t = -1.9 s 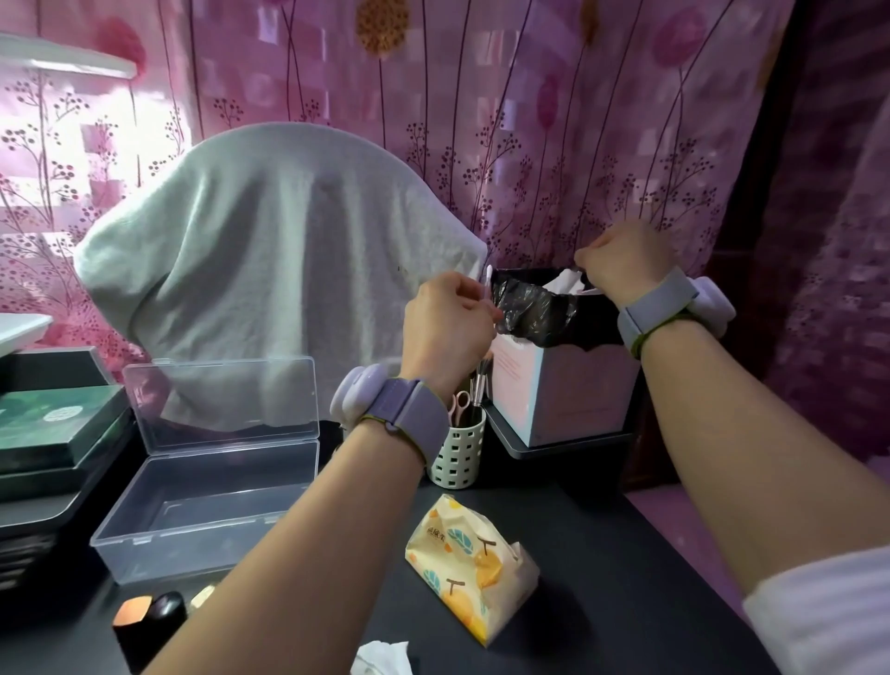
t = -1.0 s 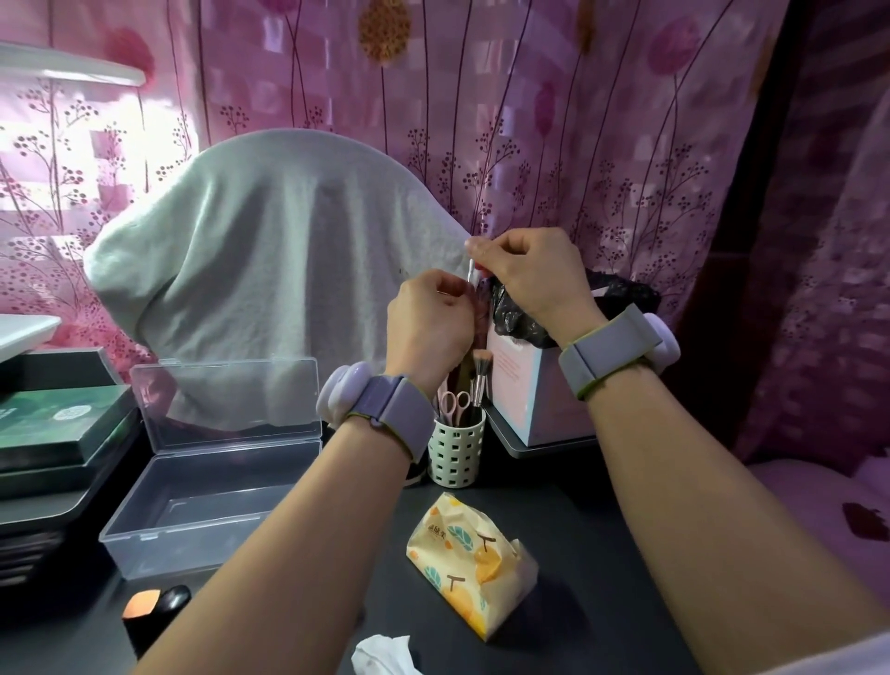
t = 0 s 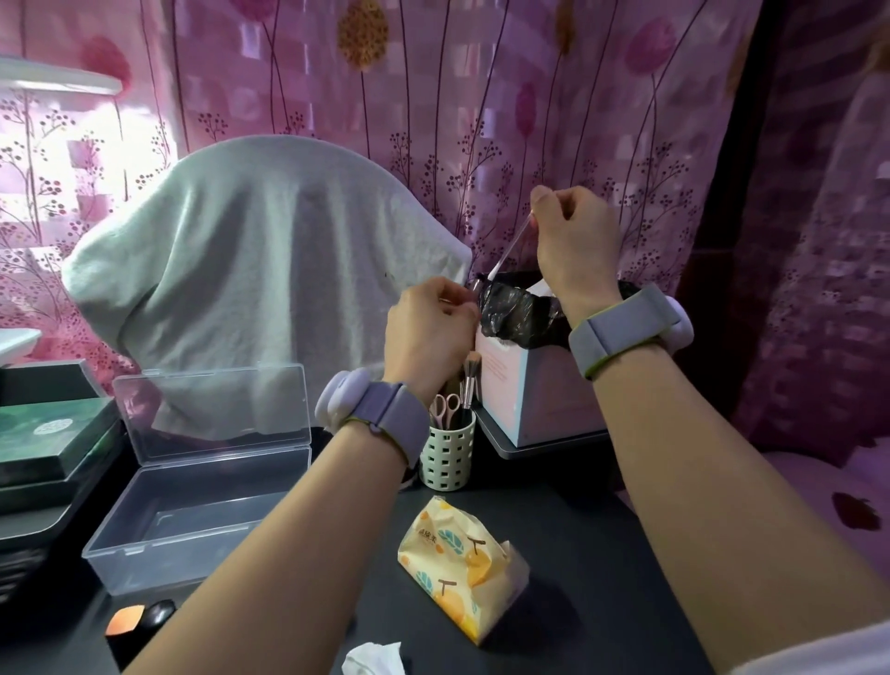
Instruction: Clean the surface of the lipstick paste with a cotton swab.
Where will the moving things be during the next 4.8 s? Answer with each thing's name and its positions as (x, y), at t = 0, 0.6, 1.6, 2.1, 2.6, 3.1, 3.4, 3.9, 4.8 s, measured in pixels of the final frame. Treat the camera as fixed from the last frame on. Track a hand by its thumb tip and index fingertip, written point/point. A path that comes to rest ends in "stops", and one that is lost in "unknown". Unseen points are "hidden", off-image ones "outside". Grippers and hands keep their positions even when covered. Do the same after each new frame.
white cotton swab: (513, 242) (552, 235) (550, 243) (494, 278) (443, 299) (398, 358) (388, 371) (354, 385) (262, 410)
clear plastic swab wrapper: (477, 288) (514, 256) (509, 281) hidden hidden hidden hidden hidden hidden
left hand: (471, 308)/(475, 305) (502, 236)/(502, 226) (484, 259)/(486, 259) (474, 241)/(477, 269) (429, 319)/(436, 321) (385, 360)/(394, 364) (374, 378)/(380, 389) (332, 408)/(334, 432) (263, 420)/(276, 426)
right hand: (541, 183)/(534, 212) (588, 176)/(579, 203) (583, 187)/(572, 213) (519, 215)/(515, 243) (445, 260)/(448, 293) (405, 311)/(398, 343) (406, 338)/(399, 359) (370, 364)/(360, 384) (241, 405)/(256, 419)

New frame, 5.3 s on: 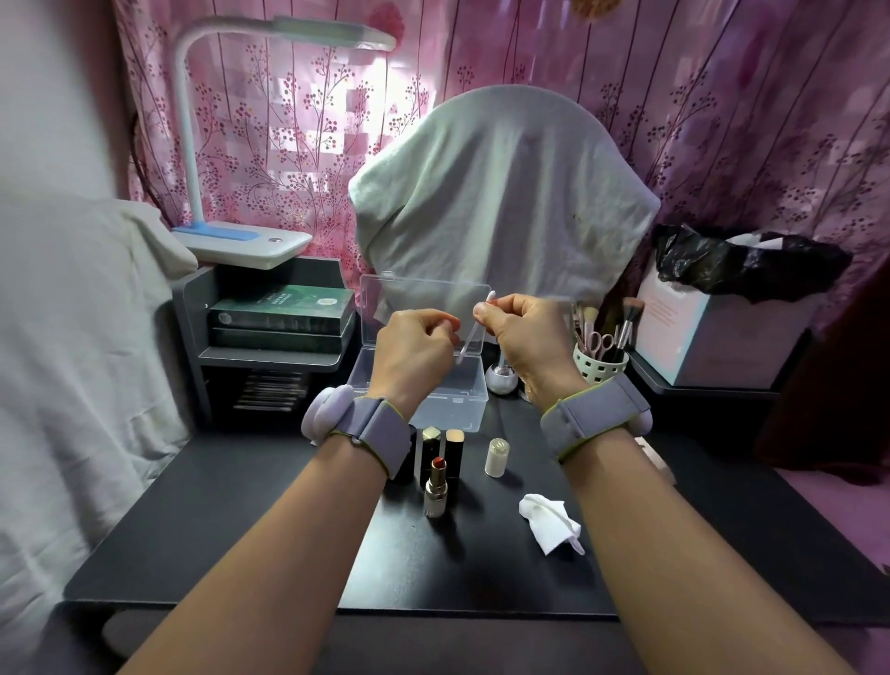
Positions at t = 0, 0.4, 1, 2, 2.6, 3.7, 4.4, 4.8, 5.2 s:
white cotton swab: (474, 327) (457, 346) (460, 386) (468, 398) (466, 391) (472, 381) (462, 381) (448, 380) (458, 383)
white and gold lipstick: (435, 491) (435, 491) (435, 491) (436, 481) (449, 450) (445, 418) (442, 408) (440, 407) (434, 404)
left hand: (441, 325)/(461, 326) (423, 355)/(442, 356) (400, 458)/(426, 443) (449, 499)/(440, 487) (458, 464)/(455, 446) (461, 432)/(449, 426) (458, 425)/(445, 423) stops
right hand: (471, 306)/(478, 323) (454, 322)/(456, 338) (461, 363)/(463, 381) (472, 374)/(474, 393) (475, 371)/(469, 382) (478, 367)/(474, 378) (471, 359)/(469, 374) (458, 359)/(457, 367) (469, 362)/(466, 374)

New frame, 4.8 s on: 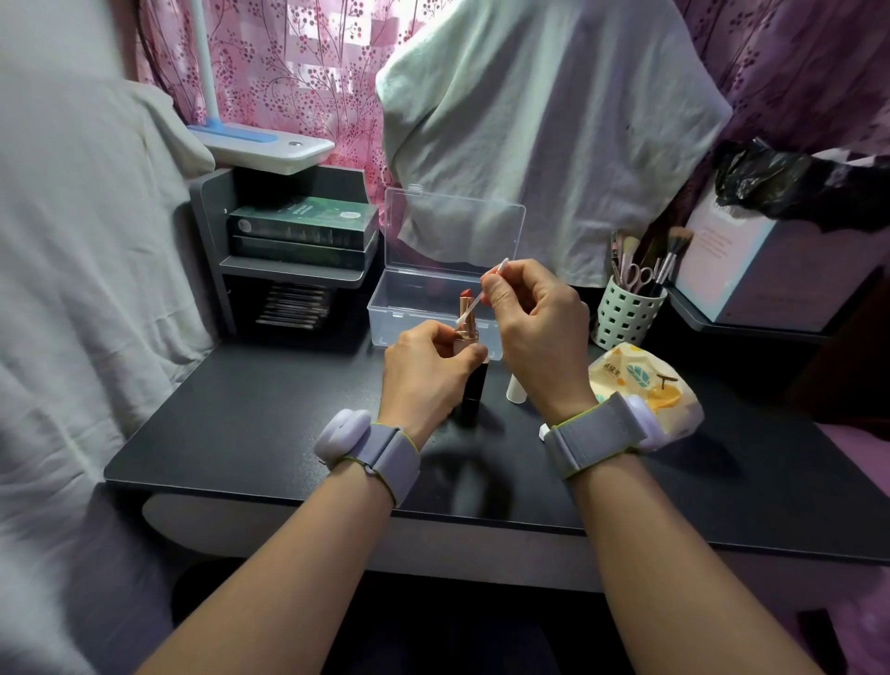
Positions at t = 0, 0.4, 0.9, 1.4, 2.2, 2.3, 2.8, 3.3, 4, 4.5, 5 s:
white cotton swab: (478, 295) (489, 299) (502, 300) (502, 295) (519, 284) (520, 284) (471, 285) (499, 292) (526, 392) (515, 442) (511, 452)
white and gold lipstick: (467, 326) (461, 323) (463, 324) (469, 332) (461, 319) (455, 311) (461, 314) (458, 318) (482, 339) (479, 348) (479, 350)
left hand: (484, 342)/(467, 344) (482, 339)/(465, 344) (481, 341)/(469, 336) (480, 351)/(473, 333) (471, 338)/(466, 331) (471, 331)/(458, 329) (482, 328)/(461, 333) (480, 331)/(460, 338) (499, 358)/(482, 358) (490, 369)/(475, 364) (493, 370)/(475, 366)
right hand: (491, 273)/(488, 282) (502, 277)/(498, 291) (514, 276)/(508, 292) (515, 279)/(503, 286) (536, 270)/(521, 274) (534, 266)/(524, 276) (483, 266)/(479, 276) (511, 268)/(505, 283) (520, 371)/(524, 395) (497, 421)/(523, 433) (495, 372)/(513, 393)

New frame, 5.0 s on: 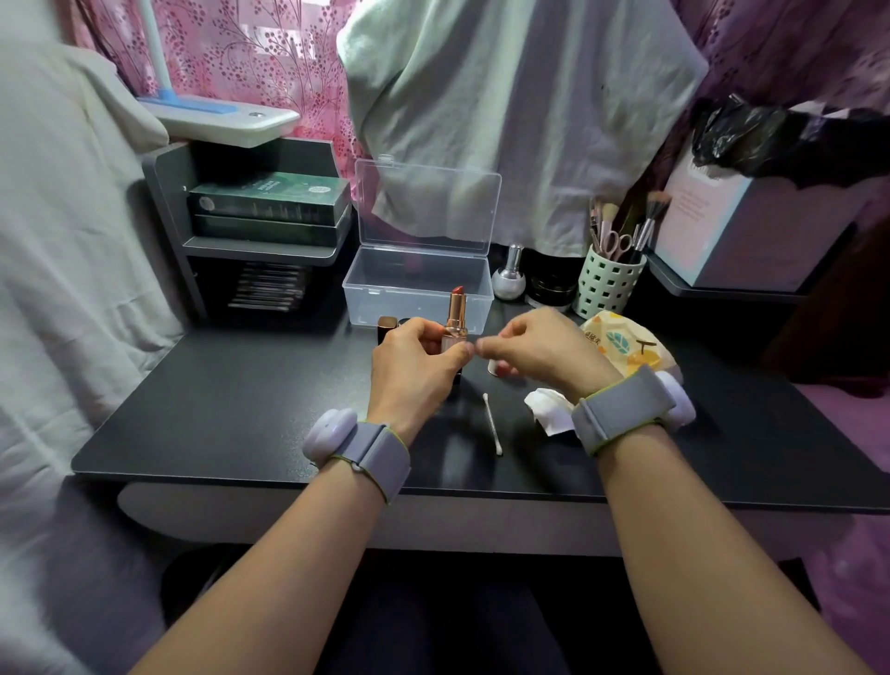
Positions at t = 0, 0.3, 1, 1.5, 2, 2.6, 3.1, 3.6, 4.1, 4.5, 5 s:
white and gold lipstick: (456, 323) (459, 324) (464, 327) (471, 327) (479, 320) (470, 319) (465, 312) (456, 308) (446, 289) (442, 267) (433, 227)
white lipstick cap: (492, 365) (492, 365) (492, 365) (492, 365) (492, 365) (498, 358) (491, 291) (479, 257) (453, 261) (451, 241) (449, 203)
left hand: (471, 343)/(453, 339) (475, 342)/(456, 340) (473, 342)/(464, 340) (475, 338)/(475, 342) (477, 333)/(481, 335) (471, 331)/(474, 335) (466, 325)/(467, 329) (456, 320)/(458, 323) (451, 297)/(451, 296) (450, 272)/(451, 272) (436, 233)/(429, 220)
right hand: (474, 344)/(493, 365) (452, 307)/(473, 321) (462, 307)/(470, 318) (472, 306)/(475, 317) (504, 293)/(504, 314) (497, 346)/(504, 342) (500, 273)/(504, 273) (488, 233)/(481, 242) (453, 234)/(453, 241) (451, 210)/(455, 224) (451, 182)/(460, 190)

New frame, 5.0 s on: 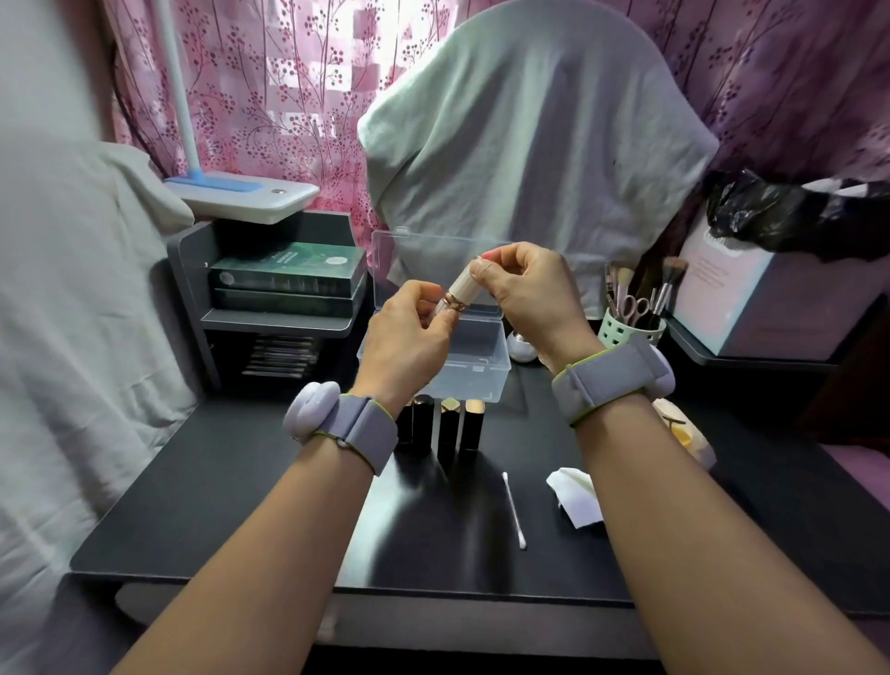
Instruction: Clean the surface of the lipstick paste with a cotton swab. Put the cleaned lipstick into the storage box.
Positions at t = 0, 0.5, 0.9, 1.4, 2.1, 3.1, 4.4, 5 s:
white and gold lipstick: (451, 305) (479, 328) (486, 343) (486, 351) stops
white lipstick cap: (467, 284) (487, 300) (490, 322) (489, 333) stops
black and rose-gold lipstick: (470, 441) (470, 441) (470, 441) (470, 441) (470, 441) (470, 441) (452, 387) (451, 386)
black lipstick cap with gold top: (474, 416) (474, 416) (474, 416) (474, 416) (474, 416) (474, 416) (469, 357) (470, 352)
left hand: (453, 309)/(445, 295) (453, 293)/(458, 292) (456, 296)/(459, 301) (460, 300)/(463, 306) (452, 308)/(457, 310) (450, 353)/(456, 355) (434, 347)/(457, 379) (443, 364)/(457, 400)
right hand: (469, 261)/(477, 268) (487, 284)/(492, 285) (492, 308)/(495, 309) (493, 318)/(497, 320) (482, 305)/(489, 300) (475, 401)/(469, 382) (473, 323)/(475, 333) (479, 316)/(476, 334)

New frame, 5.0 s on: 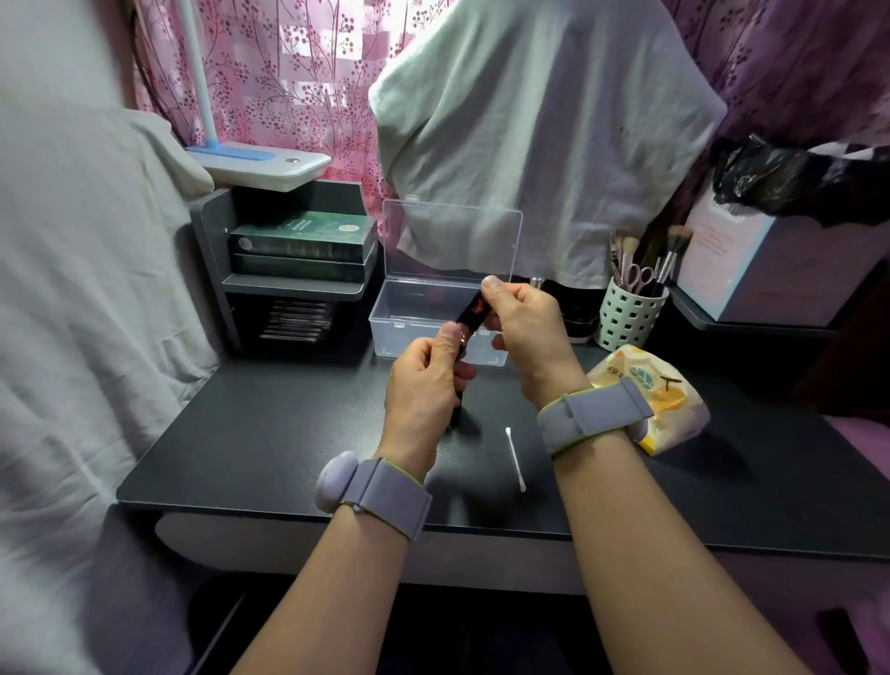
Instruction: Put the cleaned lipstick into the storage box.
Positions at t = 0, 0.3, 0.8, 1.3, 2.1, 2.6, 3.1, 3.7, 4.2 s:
black and rose-gold lipstick: (458, 344) (454, 341) (439, 345) (442, 354) (447, 354) (445, 355) (450, 353) (454, 346) (477, 347)
black lipstick cap with gold top: (476, 310) (494, 296) (502, 365) (500, 393) stops
left hand: (450, 322)/(463, 356) (435, 333)/(455, 367) (414, 337)/(449, 368) (417, 348)/(446, 373) (437, 356)/(438, 364) (451, 362)/(434, 360) (427, 354)/(463, 375) (445, 356)/(455, 361) (470, 356)/(467, 359)
right hand: (485, 278)/(482, 295) (507, 263)/(504, 281) (500, 346)/(508, 346) (495, 377)/(505, 377) (457, 333)/(462, 342) (458, 333)/(457, 339) (461, 326)/(457, 333) (466, 322)/(464, 328) (517, 340)/(510, 331)

